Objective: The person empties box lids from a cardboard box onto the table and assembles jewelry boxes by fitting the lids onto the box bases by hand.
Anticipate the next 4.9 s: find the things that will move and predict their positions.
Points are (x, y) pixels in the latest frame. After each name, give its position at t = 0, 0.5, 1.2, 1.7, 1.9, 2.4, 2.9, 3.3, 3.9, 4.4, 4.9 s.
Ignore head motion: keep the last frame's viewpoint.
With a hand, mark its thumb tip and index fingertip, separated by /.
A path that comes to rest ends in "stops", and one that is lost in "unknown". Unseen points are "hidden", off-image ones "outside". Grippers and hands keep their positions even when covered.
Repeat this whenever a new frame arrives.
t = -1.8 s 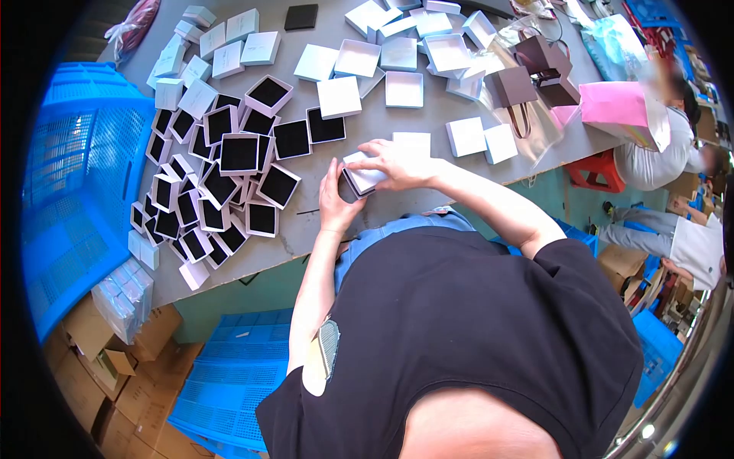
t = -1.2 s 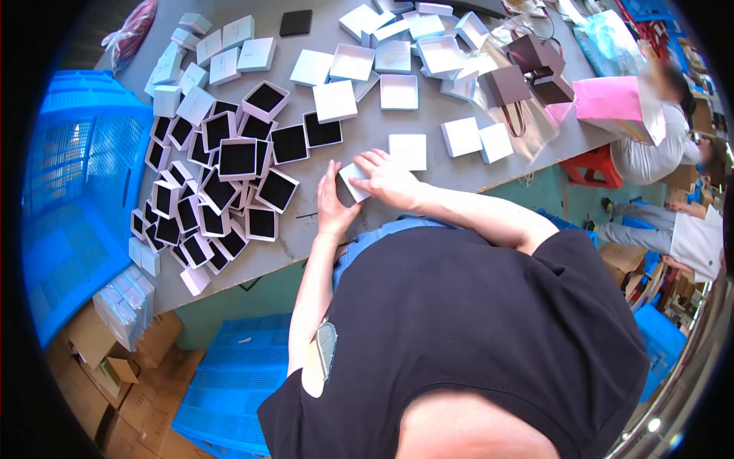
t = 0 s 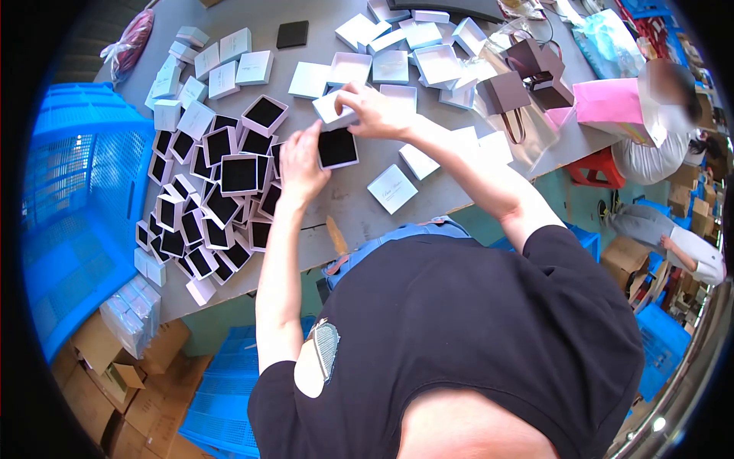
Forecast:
white box lid: (334, 108) (332, 119) (349, 166) (381, 155) stops
black-lined box base: (337, 147) (354, 171) (347, 174) hidden hidden hidden hidden hidden hidden hidden hidden
white box lid: (399, 99) (399, 99) (399, 99) (393, 103) (394, 97) (333, 176) (338, 187) stops
black-lined box base: (279, 158) (279, 158) (279, 158) (293, 160) (327, 179) (341, 193) (329, 199) hidden hidden hidden hidden
white box lid: (437, 63) (437, 63) (437, 63) (437, 63) (437, 63) (437, 63) (437, 63) (437, 63) (329, 171) (288, 190) (287, 185)
black-lined box base: (271, 201) (271, 201) (271, 201) (271, 201) (271, 201) (271, 201) (271, 201) (276, 210) (282, 201) (308, 213) (305, 213)
left hand: (323, 169)/(318, 125) (350, 194)/(328, 154) (351, 193)/(325, 155) (295, 168)/(293, 169) (324, 193)/(324, 174) (348, 199)/(307, 168) (349, 201)/(313, 168) (294, 219)/(286, 207) (284, 220)/(263, 193) (318, 217)/(298, 211) (319, 217)/(272, 203)
right hand: (352, 131)/(342, 115) (352, 123)/(331, 109) (371, 179)/(343, 169) (398, 122)/(399, 113) (402, 114)/(392, 106) (334, 168)/(318, 156) (356, 193)/(327, 179) (387, 145)/(366, 124) (332, 161)/(313, 147) (293, 197)/(280, 169) (308, 196)/(281, 167)

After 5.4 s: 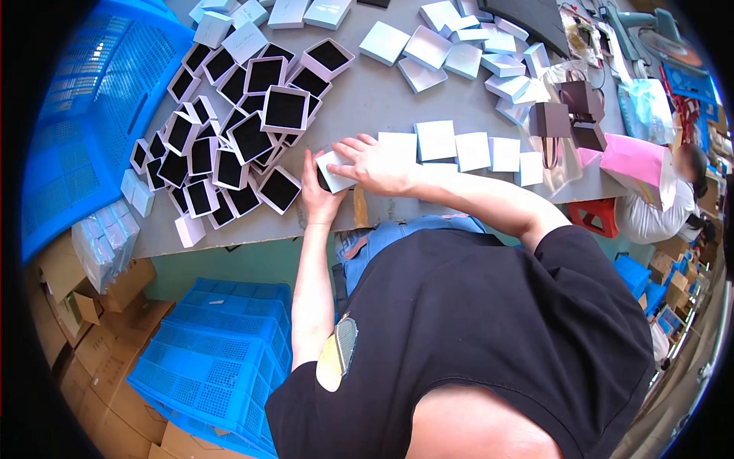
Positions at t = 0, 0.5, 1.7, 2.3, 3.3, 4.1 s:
white box lid: (427, 47) (427, 47) (335, 164) (338, 175) (359, 168) (359, 168)
black-lined box base: (279, 189) (279, 189) (348, 180) (327, 183) hidden hidden
black-lined box base: (284, 110) (284, 110) (284, 110) (284, 110) (289, 109) (371, 107)
left hand: (351, 183)/(307, 150) (328, 198)/(303, 167) (350, 188)/(304, 158) (349, 189)/(311, 157) (278, 132)/(284, 74) (367, 122)/(348, 78)
right hand: (359, 179)/(330, 164) (364, 168)/(345, 158) (341, 155)/(323, 145) (359, 185)/(334, 174) (430, 86)/(429, 85) (414, 99)/(416, 63)

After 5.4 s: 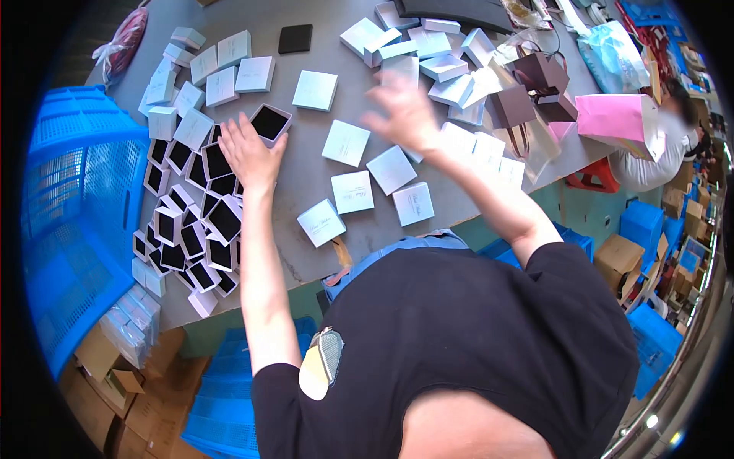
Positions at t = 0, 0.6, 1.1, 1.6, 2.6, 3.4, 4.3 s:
white box lid: (444, 67) (362, 117) (345, 146) (350, 141) stops
black-lined box base: (268, 123) (349, 146) (338, 155) hidden hidden hidden hidden
white box lid: (452, 90) (452, 90) (452, 90) (452, 90) (333, 206) (326, 222) (342, 213)
black-lined box base: (253, 181) (253, 181) (253, 181) (247, 182) (323, 227) (317, 232) hidden
white box lid: (484, 85) (484, 85) (484, 85) (484, 85) (484, 85) (484, 85) (454, 95)
left hand: (277, 137)/(243, 115) (351, 164)/(318, 119) (351, 167)/(314, 122) (283, 162)/(252, 140) (335, 235)/(305, 199) (340, 233)/(300, 203) (243, 242)/(212, 219)
right hand: (371, 119)/(374, 86) (375, 133)/(341, 112) (356, 166)/(329, 143) (378, 118)/(377, 93) (348, 227)/(328, 194) (348, 235)/(319, 221) (440, 111)/(454, 88)

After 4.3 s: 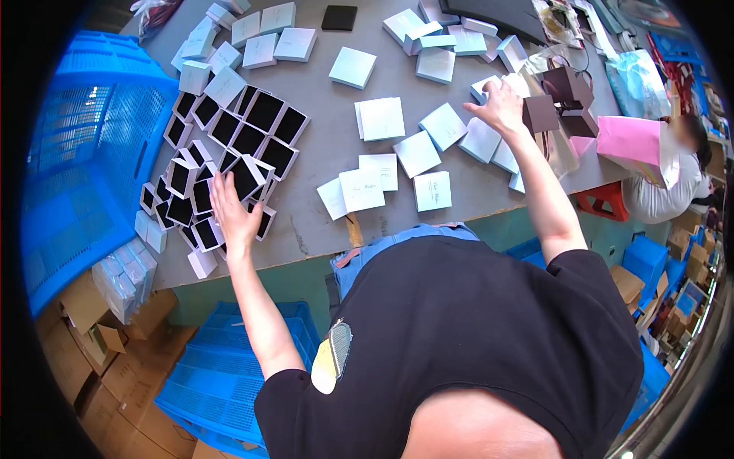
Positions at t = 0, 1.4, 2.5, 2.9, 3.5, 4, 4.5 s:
white box lid: (486, 90) (367, 183) hidden hidden (373, 181) stops
white box lid: (496, 111) (496, 111) (379, 168) (382, 176) (389, 116) (393, 123) (393, 123)
black-lined box base: hidden (254, 177) (377, 194) (370, 187) hidden hidden hidden
white box lid: (435, 64) (435, 64) (435, 64) (435, 64) (435, 64) (429, 66) (364, 69)
black-lined box base: hidden (279, 156) (279, 156) (279, 156) (279, 156) (277, 153) (321, 107)
left hand: (256, 203)/(229, 174) (300, 193)/(278, 169) (378, 199)/(339, 148) (378, 202)/(347, 152) (305, 157)/(294, 139) (293, 154)/(269, 142) (322, 132)/(297, 92)
right hand: (470, 106)/(486, 86) (385, 197)/(359, 171) (403, 193)/(388, 167) (412, 195)/(380, 180) (408, 142)/(395, 112) (436, 79)/(432, 59) (378, 90)/(364, 54)

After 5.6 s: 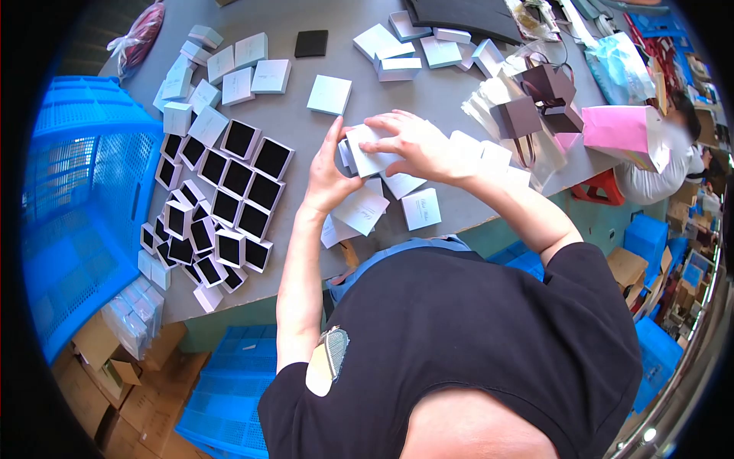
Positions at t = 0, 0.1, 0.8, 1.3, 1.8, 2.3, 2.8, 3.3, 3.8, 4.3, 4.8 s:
white box lid: (487, 57) (487, 57) (484, 60) (389, 49) (283, 177) (284, 176) (280, 178) (281, 189) (282, 190) (287, 183) (288, 182)
black-lined box base: (263, 192) (263, 192) (267, 191) (285, 194) (263, 187) (269, 195) (272, 201) (268, 199) hidden hidden hidden
white box lid: (440, 52) (440, 52) (440, 52) (440, 52) (440, 52) (440, 52) (440, 52) (440, 52) (440, 52) (412, 53) (251, 159)
left hand: (367, 177)/(340, 115) (365, 181)/(338, 117) (283, 211)/(276, 207) (288, 211)/(275, 189) (278, 196)/(254, 166) (277, 208)/(253, 167) (278, 208)/(254, 167) (280, 208)/(256, 168) (280, 211)/(258, 171) (281, 203)/(270, 168) (283, 207)/(261, 163)
right hand: (390, 168)/(366, 147) (390, 168)/(365, 147) (468, 78)/(472, 65) (400, 64)/(401, 56) (266, 162)/(260, 150) (304, 186)/(287, 168) (291, 197)/(283, 166) (299, 201)/(270, 183) (296, 194)/(275, 180) (404, 60)/(401, 52) (275, 145)/(273, 139)

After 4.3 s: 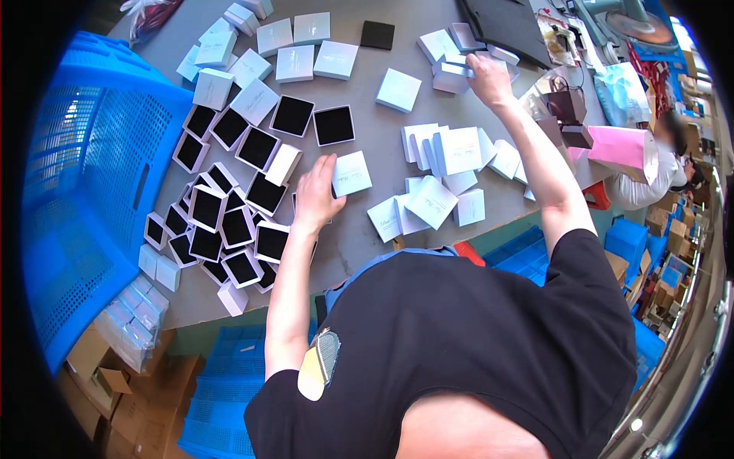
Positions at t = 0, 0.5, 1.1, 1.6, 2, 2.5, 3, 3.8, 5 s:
white box lid: (351, 173) (347, 173) (361, 191) stops
white box lid: (476, 65) (337, 143) (354, 143) (345, 102) (340, 122) (349, 121) stops
white box lid: (452, 78) (452, 78) (452, 78) (452, 78) (452, 78) (452, 78) (411, 56) (329, 87) (324, 107)
black-lined box base: (291, 116) (291, 116) (291, 116) (291, 116) (291, 116) (291, 116) (296, 110) (325, 110) (316, 114)
left hand: (340, 194)/(334, 156) (339, 198)/(319, 150) (350, 180)/(323, 141) (349, 141)/(316, 102) (345, 147)/(318, 103) (316, 143)/(307, 108) (291, 131)/(291, 127) (312, 118)/(298, 71) (310, 128)/(311, 79)
right hand: (473, 72)/(471, 64) (362, 132)/(363, 125) (374, 158)/(357, 116) (358, 125)/(356, 83) (362, 126)/(343, 108) (386, 93)/(378, 68) (421, 57)/(427, 49) (334, 111)/(333, 80) (335, 119)/(316, 102)

